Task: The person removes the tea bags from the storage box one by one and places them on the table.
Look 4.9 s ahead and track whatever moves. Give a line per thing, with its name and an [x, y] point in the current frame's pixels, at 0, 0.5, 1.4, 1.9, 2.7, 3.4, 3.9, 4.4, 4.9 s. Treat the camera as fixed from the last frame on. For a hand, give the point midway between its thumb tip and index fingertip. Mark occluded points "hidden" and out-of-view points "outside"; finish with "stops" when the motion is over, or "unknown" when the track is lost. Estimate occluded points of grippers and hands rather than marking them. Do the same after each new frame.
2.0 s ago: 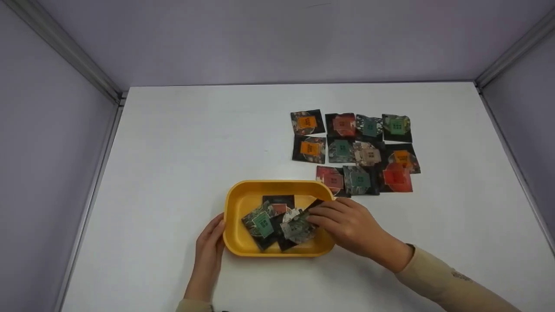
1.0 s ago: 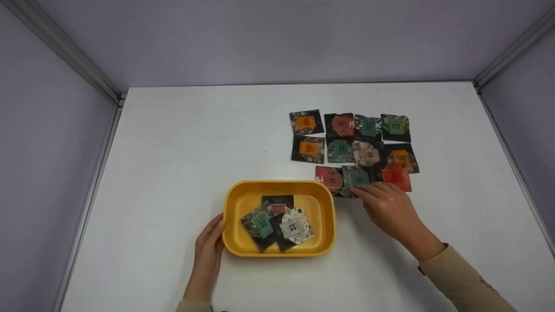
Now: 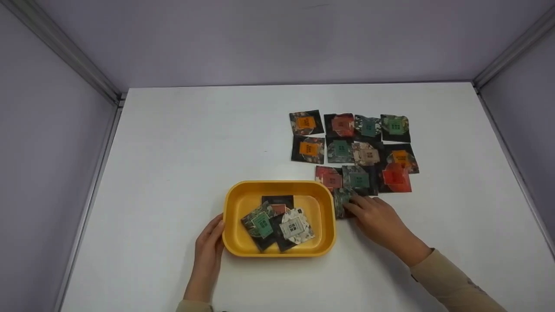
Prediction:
green tea bag: [262, 226] [262, 226] [262, 226] [262, 226] [256, 228] [249, 226] [241, 248] [269, 237] [306, 225]
right hand: [347, 211] [347, 211] [307, 207] [285, 211] [260, 226] [248, 234] [245, 243] [265, 248] [305, 232]

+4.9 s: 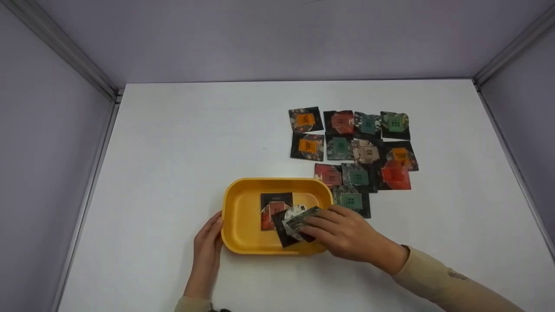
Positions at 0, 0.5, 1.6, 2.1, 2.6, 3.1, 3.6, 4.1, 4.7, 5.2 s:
green tea bag: [305, 223] [347, 199] [387, 190] [388, 200] stops
right hand: [305, 230] [344, 207] [387, 198] [383, 208] [382, 212] [361, 211] [335, 214] [306, 216] [297, 222] [293, 220]

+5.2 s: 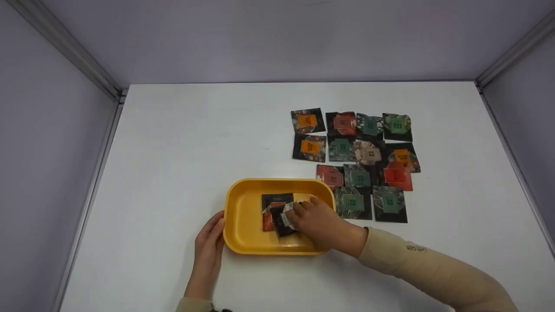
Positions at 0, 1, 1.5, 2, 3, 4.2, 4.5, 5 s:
white and black tea bag: [289, 218] [300, 216] [361, 182] [403, 170] [423, 179] stops
right hand: [295, 221] [312, 212] [368, 186] [415, 174] [426, 189] [360, 193] [331, 203] [293, 215]

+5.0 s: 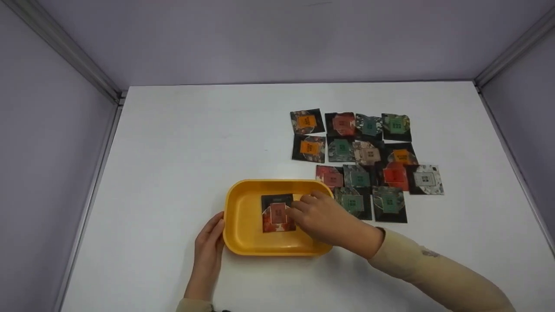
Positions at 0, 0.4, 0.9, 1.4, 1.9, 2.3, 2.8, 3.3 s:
red and black tea bag: [278, 213] [275, 212] [274, 211] [271, 211] [273, 231] [326, 219] [390, 206] [416, 198]
right hand: [293, 215] [274, 219] [274, 212] [272, 218] [278, 227] [332, 221] [400, 206] [422, 201]

